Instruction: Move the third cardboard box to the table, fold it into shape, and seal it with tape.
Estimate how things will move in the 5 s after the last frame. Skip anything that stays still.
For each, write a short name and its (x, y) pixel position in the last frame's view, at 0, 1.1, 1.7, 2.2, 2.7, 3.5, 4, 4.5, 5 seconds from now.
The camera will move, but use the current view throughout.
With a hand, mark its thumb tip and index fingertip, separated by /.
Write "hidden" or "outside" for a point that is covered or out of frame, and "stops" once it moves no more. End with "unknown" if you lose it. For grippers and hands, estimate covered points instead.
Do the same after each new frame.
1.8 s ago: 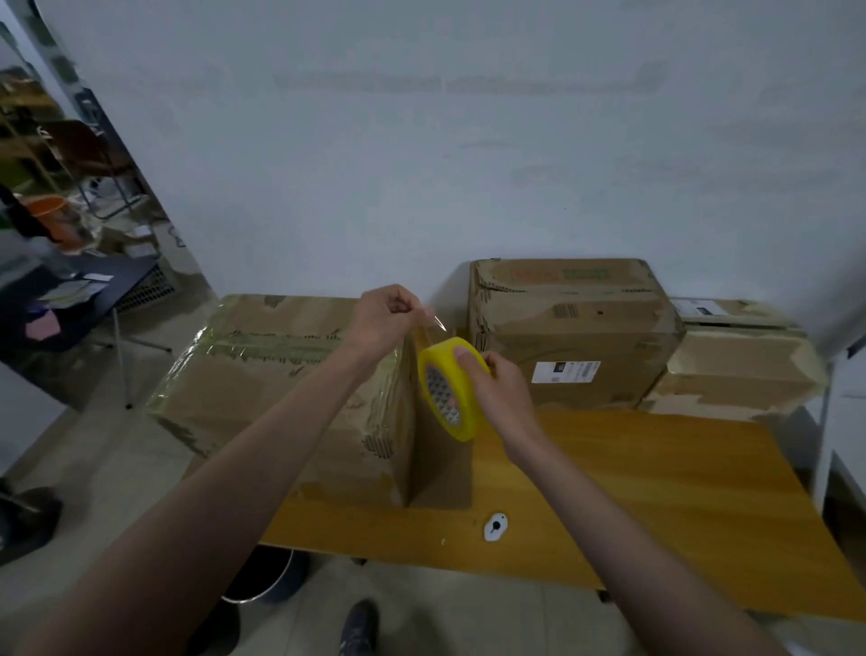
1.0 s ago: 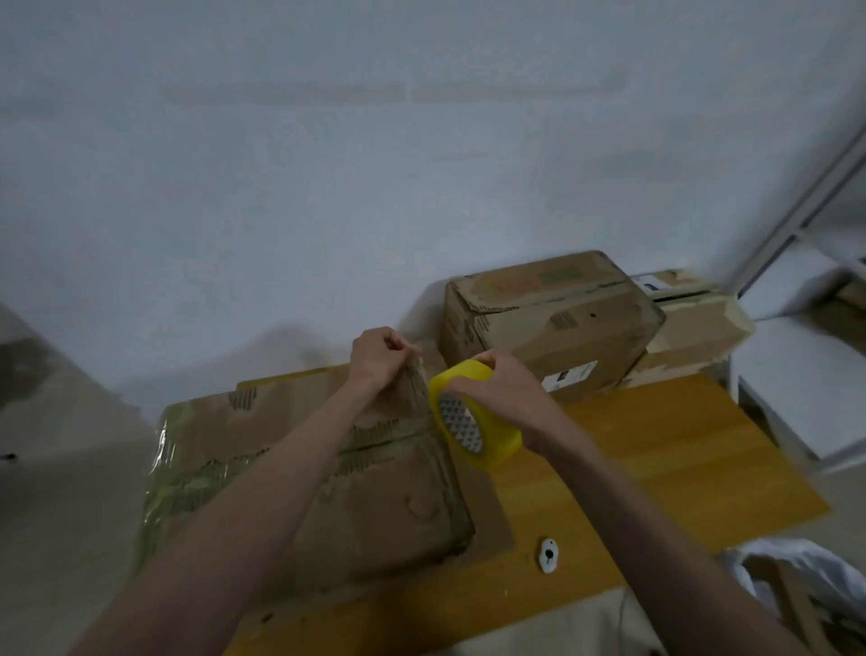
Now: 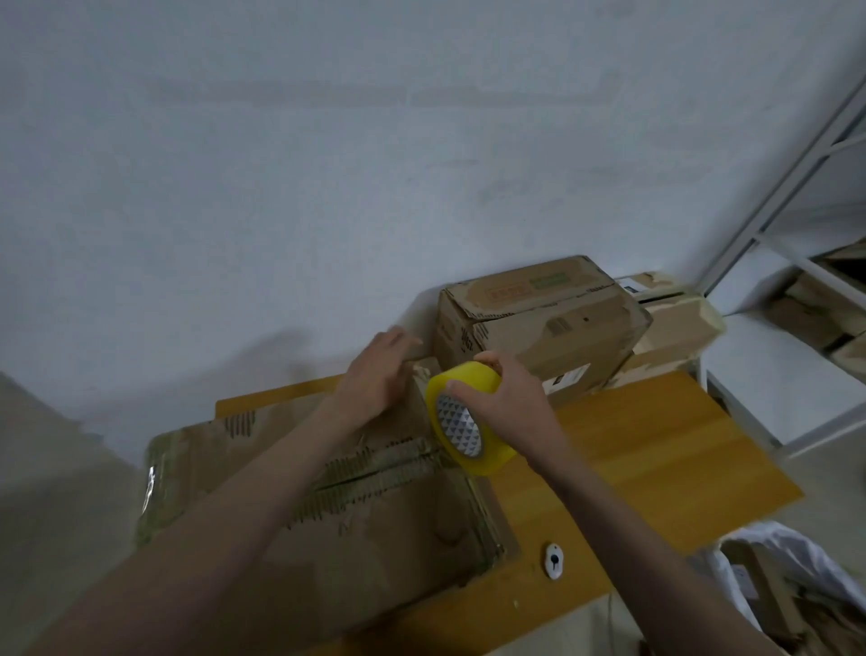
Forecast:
yellow packing tape roll: (471, 418) (489, 457) (511, 519) (520, 517) (542, 615) (535, 633) (523, 629) (507, 615) (507, 615)
small white oval cutter: (553, 560) (553, 560) (553, 560) (553, 560) (553, 560) (553, 560) (553, 560) (551, 558) (545, 520)
left hand: (409, 366)/(414, 344) (436, 445)/(451, 393) (434, 459)/(455, 403) (455, 521)/(472, 441) (455, 524)/(477, 448) (454, 510)/(478, 451) (485, 502)/(480, 443) (494, 497)/(468, 431) (495, 500)/(466, 435)
right hand: (448, 381)/(473, 355) (475, 444)/(515, 411) (495, 496)/(524, 455) (509, 517)/(554, 478) (520, 600)/(553, 581) (511, 623)/(551, 610) (535, 596)/(523, 611) (565, 567)/(552, 553) (546, 526)/(538, 516)

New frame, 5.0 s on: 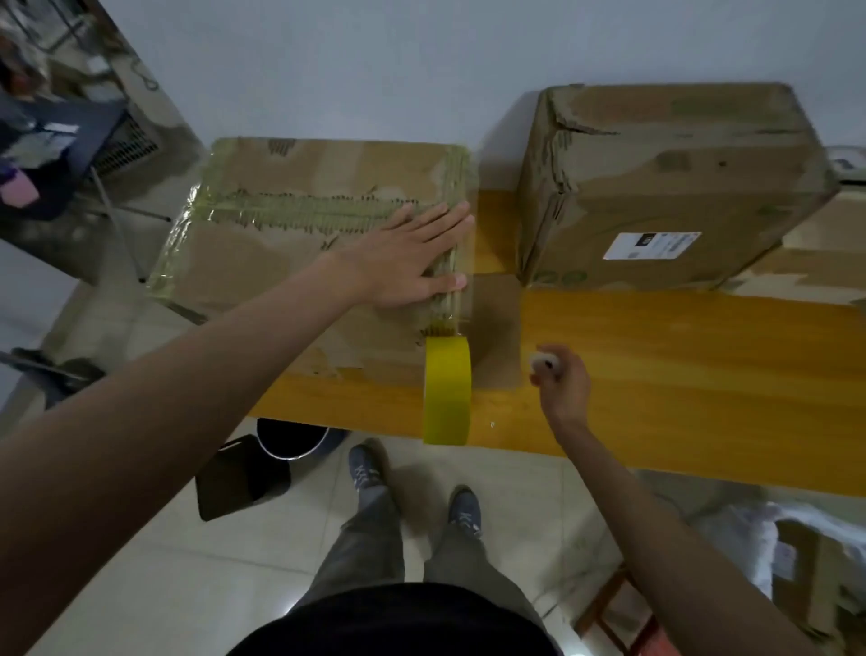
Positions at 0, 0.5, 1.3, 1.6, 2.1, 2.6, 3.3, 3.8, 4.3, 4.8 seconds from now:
yellow packing tape roll: (447, 390) (447, 390) (453, 391) (453, 390) (455, 405) (487, 428) (588, 381) (574, 392) (565, 389) (601, 410)
small white oval cutter: (545, 363) (470, 276) (462, 327) (454, 330) (537, 356) (566, 421) stops
left hand: (464, 276)/(469, 215) (406, 302)/(395, 290) (479, 393)/(386, 311) (480, 387)/(385, 311) (482, 395)/(392, 324) (511, 432)/(454, 361) (595, 382)/(575, 319) (575, 363)/(573, 342) (546, 343)/(559, 344) (555, 353)/(581, 337)
right hand: (540, 363)/(538, 353) (470, 274)/(454, 253) (453, 335)/(450, 324) (446, 337)/(442, 327) (535, 360)/(526, 360) (578, 423)/(575, 415) (587, 386)/(620, 360) (565, 395)/(607, 364) (555, 390)/(593, 357) (580, 369)/(594, 355)

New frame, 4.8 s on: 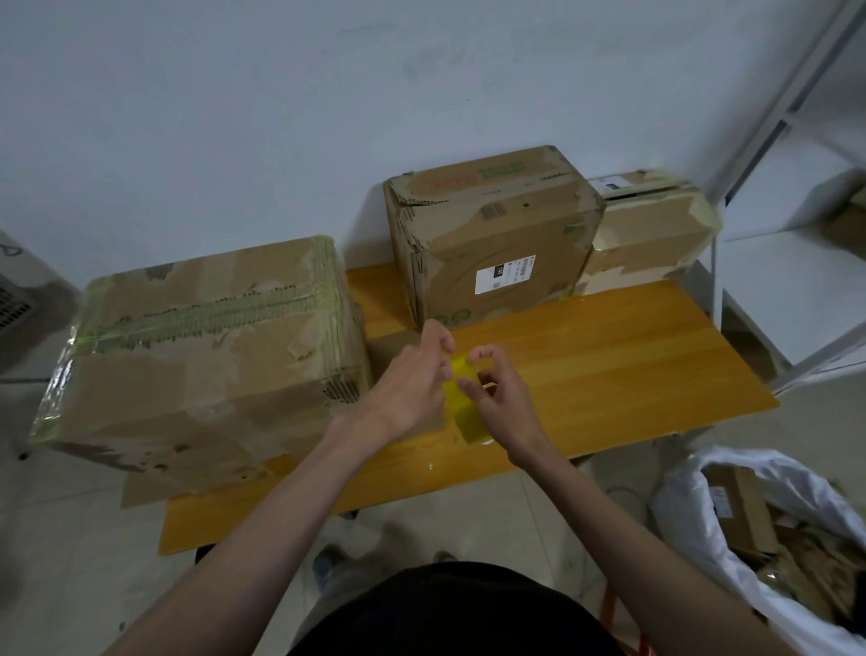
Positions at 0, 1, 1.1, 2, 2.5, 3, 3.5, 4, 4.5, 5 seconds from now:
yellow packing tape roll: (467, 399) (477, 388) (486, 389) (539, 399) (531, 399) stops
left hand: (435, 372)/(447, 352) (465, 361)/(460, 344) (471, 360)/(470, 348) (455, 404)/(455, 391) (376, 290)/(380, 269) (346, 340)/(314, 288) (356, 349)/(328, 299) (322, 299)/(331, 273) (317, 267)/(334, 263) (325, 258)/(337, 252)
right hand: (460, 379)/(467, 365) (482, 383)/(494, 379) (490, 383)/(500, 378) (542, 421)/(525, 394) (443, 321)/(424, 305) (375, 316)/(347, 303) (386, 314)/(355, 299) (361, 299)/(340, 292) (319, 287)/(331, 272) (313, 270)/(312, 271)

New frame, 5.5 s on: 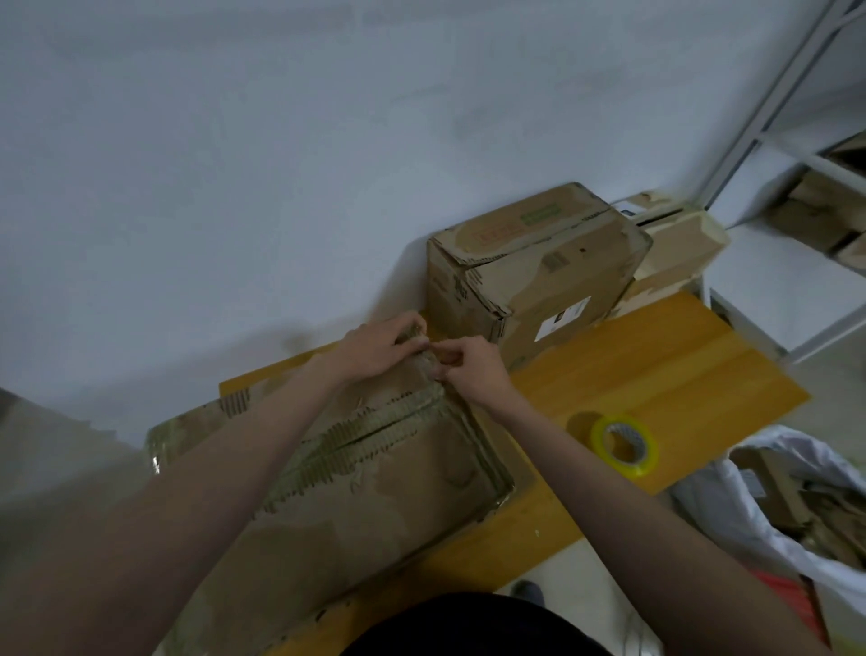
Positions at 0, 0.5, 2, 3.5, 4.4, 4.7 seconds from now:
large worn brown cardboard box: (325, 480) (325, 480) (346, 476) (354, 486) (359, 456) (364, 454)
left hand: (429, 336)/(423, 337) (447, 357)/(434, 350) (203, 444)/(136, 426) (269, 595)/(211, 579) (242, 437)/(185, 437) (227, 393)/(194, 415)
right hand: (432, 369)/(427, 345) (483, 436)/(479, 440) (397, 365)/(418, 327) (465, 458)/(471, 409) (406, 349)/(415, 326) (391, 327)/(404, 311)

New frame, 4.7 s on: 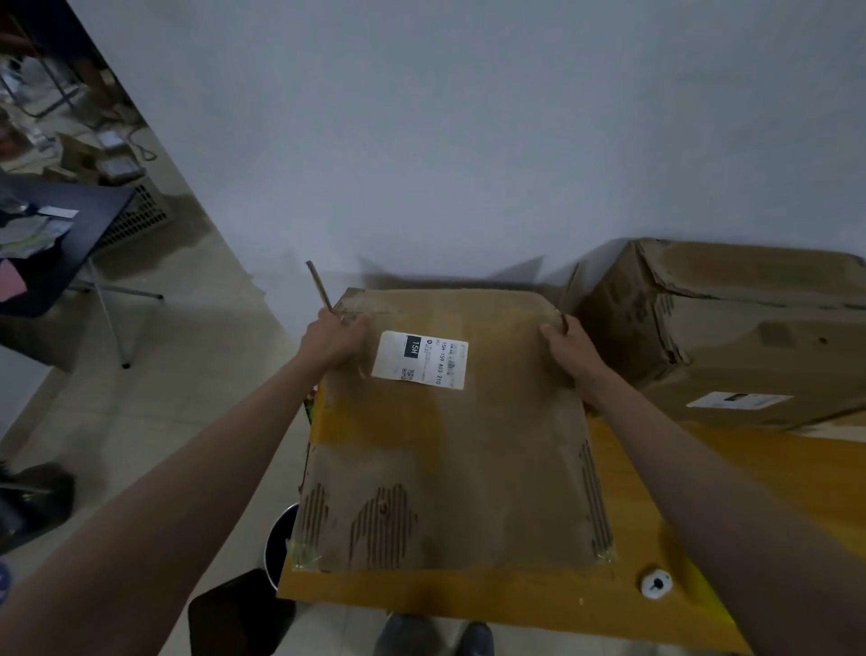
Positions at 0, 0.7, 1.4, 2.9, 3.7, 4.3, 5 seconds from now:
large worn brown cardboard box: (453, 426) (483, 412) (496, 466) (492, 448) (495, 408) (506, 407) (496, 403)
left hand: (372, 312)/(336, 316) (385, 357)/(274, 297) (300, 480)/(241, 440) (374, 537)/(367, 395) (317, 426)/(214, 350) (417, 411)/(394, 364) (388, 386)/(391, 258)
right hand: (544, 323)/(561, 312) (637, 352)/(679, 327) (691, 471)/(703, 440) (583, 399)/(582, 366) (490, 292)/(496, 222) (524, 298)/(531, 229) (685, 357)/(705, 305)

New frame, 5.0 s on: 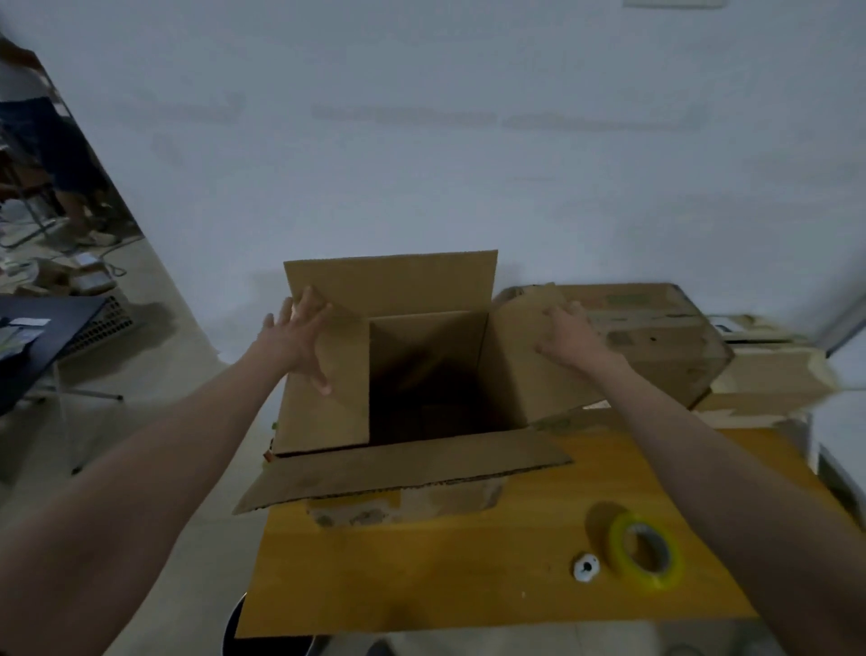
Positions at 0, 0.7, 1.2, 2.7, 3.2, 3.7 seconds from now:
large worn brown cardboard box: (413, 399) (401, 401) (400, 414) (390, 411) (396, 409) (413, 361)
left hand: (329, 394)/(327, 302) (331, 369)/(322, 287) (338, 349)/(315, 344) (341, 437)/(338, 356) (353, 442)/(344, 354) (379, 377)/(371, 311)
right hand: (536, 346)/(545, 312) (486, 379)/(476, 371) (491, 369)/(480, 368) (461, 375)/(470, 356) (453, 440)/(486, 360) (470, 383)/(498, 320)

